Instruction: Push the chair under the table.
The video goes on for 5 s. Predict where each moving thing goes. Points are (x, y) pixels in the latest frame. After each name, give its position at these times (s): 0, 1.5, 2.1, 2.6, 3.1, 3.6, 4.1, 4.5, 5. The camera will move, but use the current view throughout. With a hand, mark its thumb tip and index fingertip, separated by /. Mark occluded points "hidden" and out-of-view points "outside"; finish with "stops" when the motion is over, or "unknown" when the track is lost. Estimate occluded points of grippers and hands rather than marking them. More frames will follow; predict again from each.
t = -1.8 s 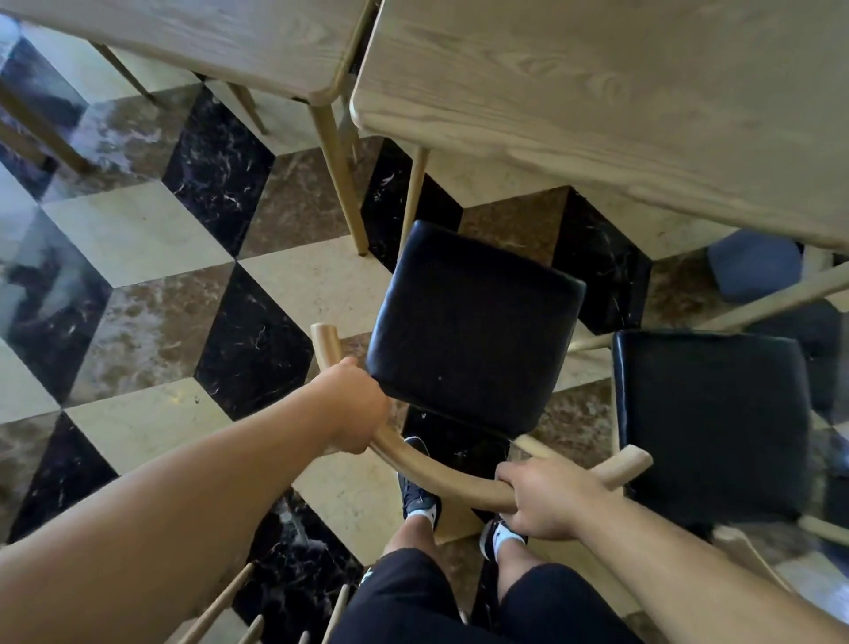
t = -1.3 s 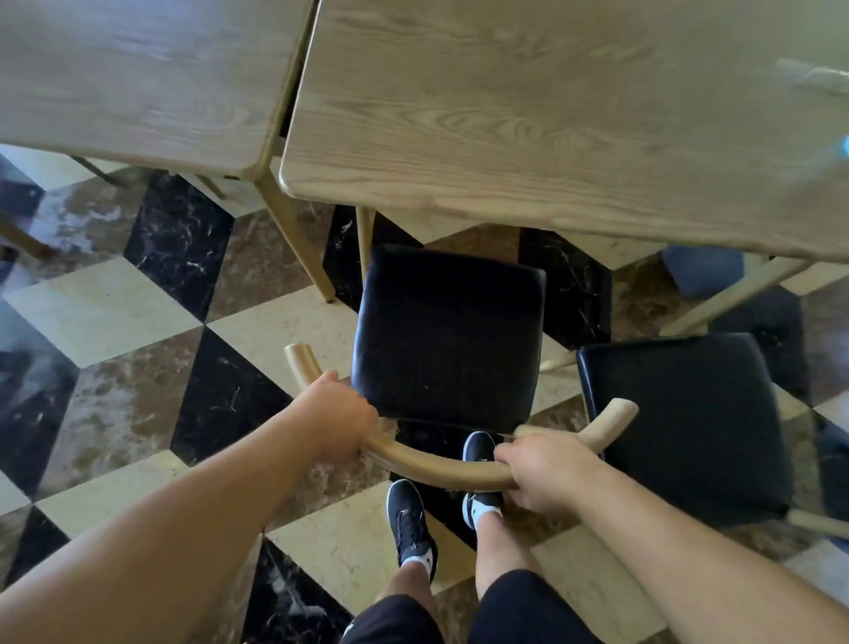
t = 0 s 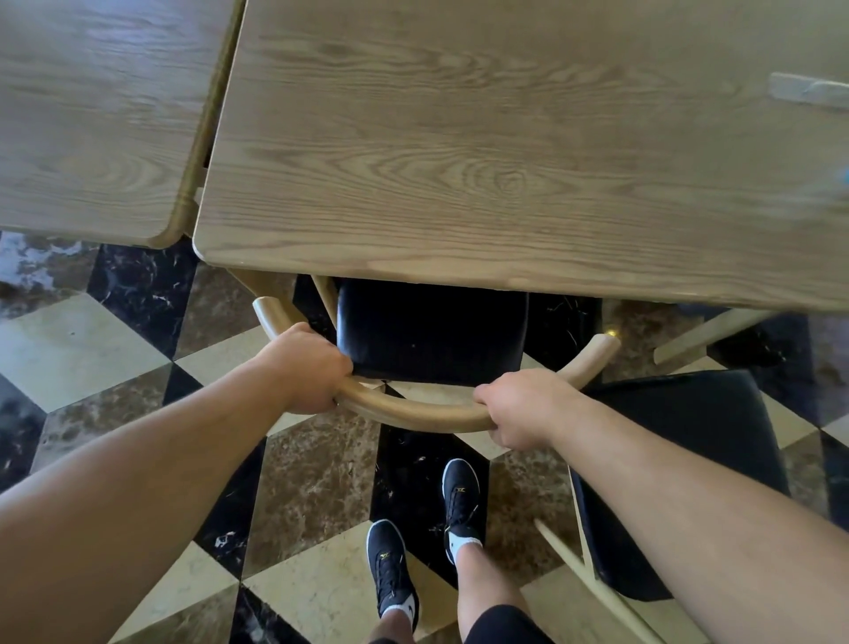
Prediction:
wooden chair with black seat: (431, 345) (468, 337) stops
wooden chair with black seat: (696, 438) (696, 438) (691, 504) (699, 485) (696, 439) (713, 406) (733, 381) (740, 366) (752, 364)
left hand: (336, 398)/(333, 386) outside outside outside (724, 581)/(726, 573) (727, 519)/(726, 511) (726, 449)/(733, 451) (719, 419)/(721, 414) (604, 408)/(589, 343)
right hand: (490, 423)/(493, 414) outside outside outside outside outside outside outside (801, 470)/(767, 406)

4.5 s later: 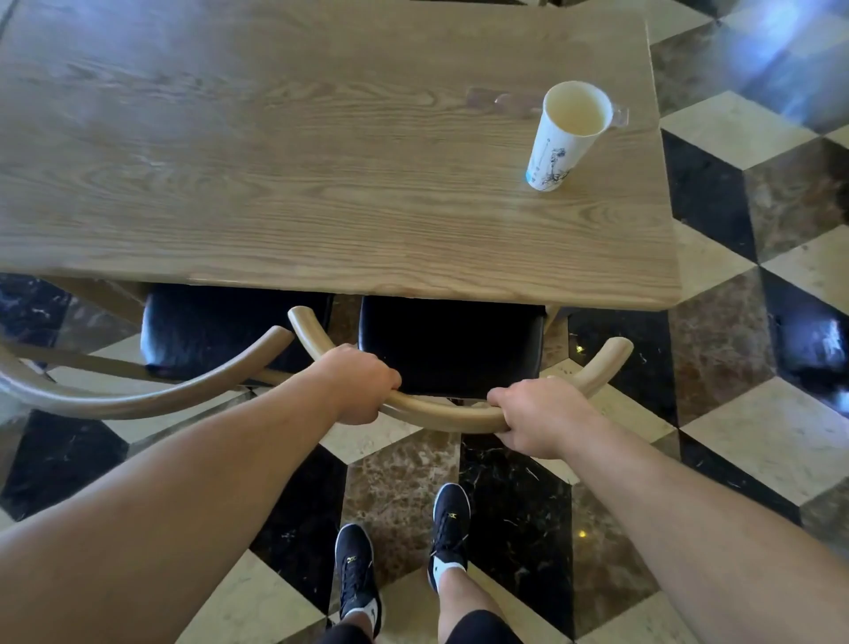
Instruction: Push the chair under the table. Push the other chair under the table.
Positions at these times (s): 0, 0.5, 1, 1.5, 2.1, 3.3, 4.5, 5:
wooden chair with black seat: (219, 339) (219, 339) (185, 334) (99, 317) stops
wooden chair with black seat: (451, 356) (433, 350) (427, 351) outside stops
left hand: (372, 401)/(381, 397) (254, 392)/(247, 331) (207, 392)/(199, 377) (292, 322)/(289, 264) unknown
right hand: (495, 427)/(496, 417) (406, 444)/(424, 388) (364, 416)/(375, 390) (382, 351)/(429, 276) unknown

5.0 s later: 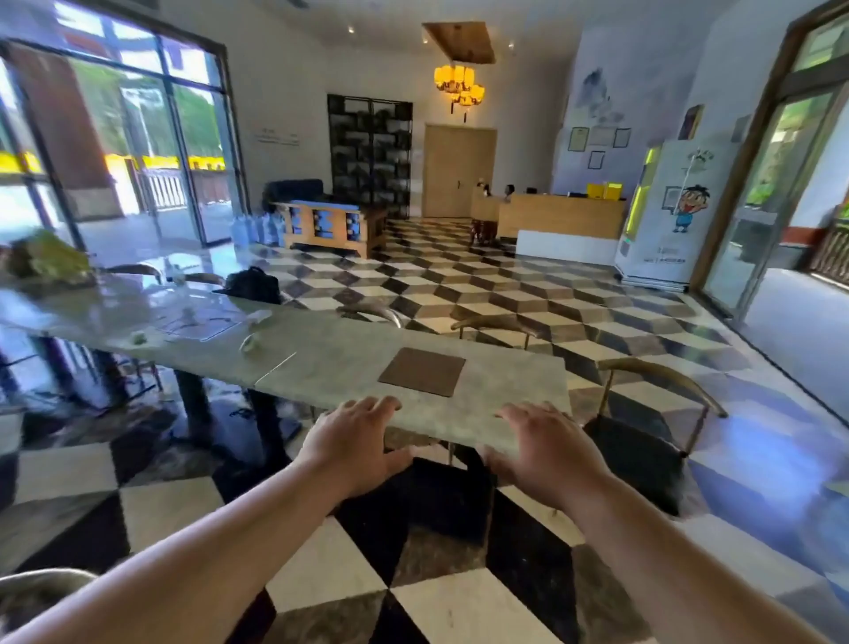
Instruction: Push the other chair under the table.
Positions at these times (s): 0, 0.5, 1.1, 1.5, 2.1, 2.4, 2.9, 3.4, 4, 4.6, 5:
left hand: (417, 447)/(397, 403) (256, 403)/(226, 389) (67, 383)/(27, 385) outside (57, 582)/(36, 626) (117, 590)/(89, 640) outside outside outside outside outside
right hand: (476, 443)/(496, 412) (304, 383)/(304, 361) (104, 338)/(102, 330) outside (35, 542)/outside (83, 559)/(31, 622) outside outside outside outside outside

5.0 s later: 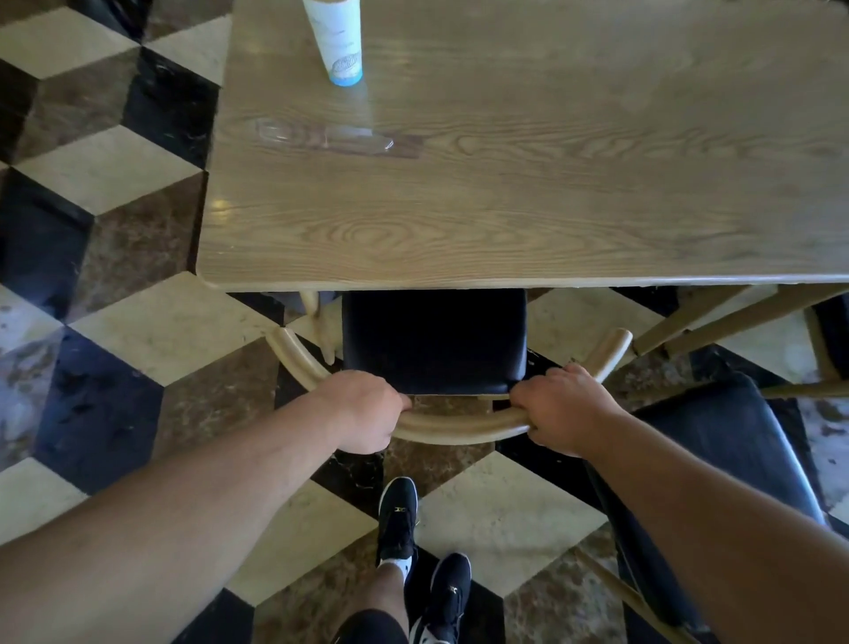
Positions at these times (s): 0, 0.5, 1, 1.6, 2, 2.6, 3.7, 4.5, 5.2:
wooden chair with black seat: (434, 349) (442, 330) (442, 330) (442, 330) (442, 330) (442, 330) (442, 330) (444, 341) (435, 345)
wooden chair with black seat: (723, 451) (723, 451) (723, 451) (680, 483) (664, 485) (659, 439) (635, 357) (650, 345) (646, 344)
left hand: (386, 426)/(395, 418) (466, 447)/(439, 397) outside outside outside outside (752, 469)/(756, 464) (593, 391)/(594, 335) (555, 401)/(539, 371)
right hand: (530, 424)/(520, 411) (525, 438)/(528, 366) outside outside outside outside outside/(843, 467) (695, 422)/(689, 383) (675, 397)/(672, 369)

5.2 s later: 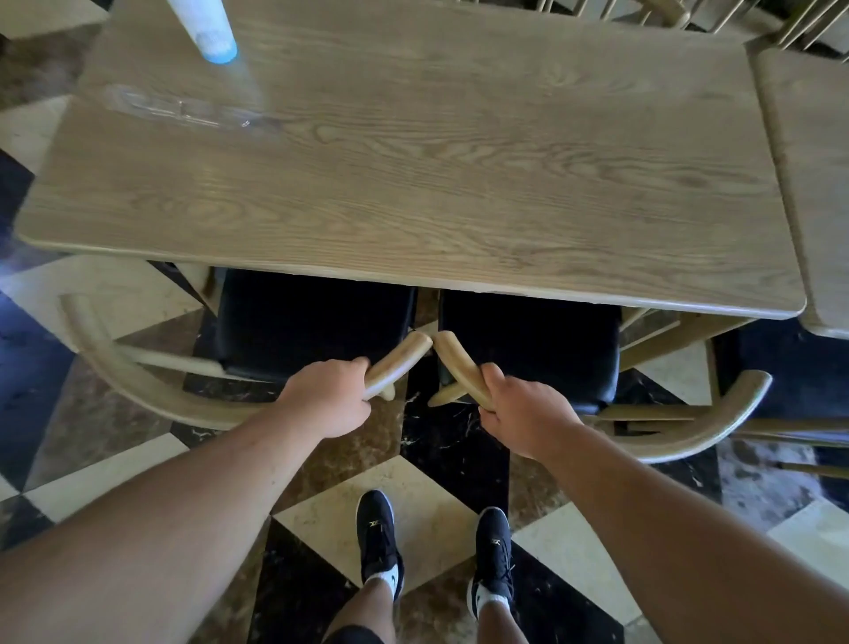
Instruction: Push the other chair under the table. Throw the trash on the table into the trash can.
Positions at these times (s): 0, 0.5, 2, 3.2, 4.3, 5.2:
wooden chair with black seat: (305, 335) (163, 267) stops
wooden chair with black seat: (531, 359) (173, 20) stops
clear plastic wrapper: (192, 110) (192, 110) (192, 110) (192, 110) (204, 108) (136, 115)
left hand: (364, 397)/(360, 365) (406, 384)/(383, 340) unknown
right hand: (483, 405)/(489, 377) (483, 381)/(503, 326) unknown

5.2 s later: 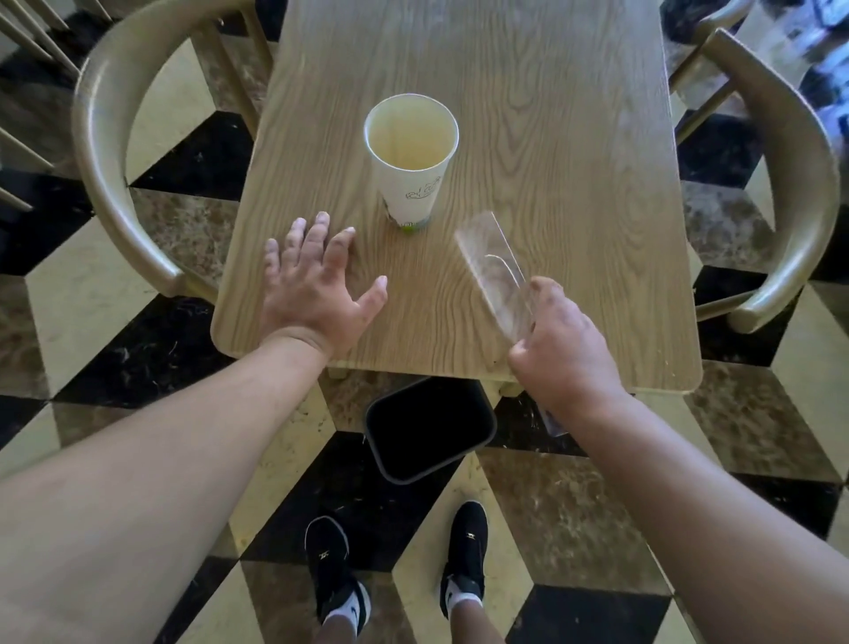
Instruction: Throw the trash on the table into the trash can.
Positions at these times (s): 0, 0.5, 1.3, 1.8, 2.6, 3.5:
white paper cup: (411, 159) (411, 159) (411, 159) (411, 157) (417, 430) (427, 386)
clear plastic wrapper: (511, 305) (418, 427) hidden hidden hidden hidden
right hand: (528, 339)/(536, 280) (444, 437)/(446, 439) (430, 288)/(449, 257) (378, 200)/(426, 151) (419, 470)/(429, 398) (437, 291)/(465, 233)

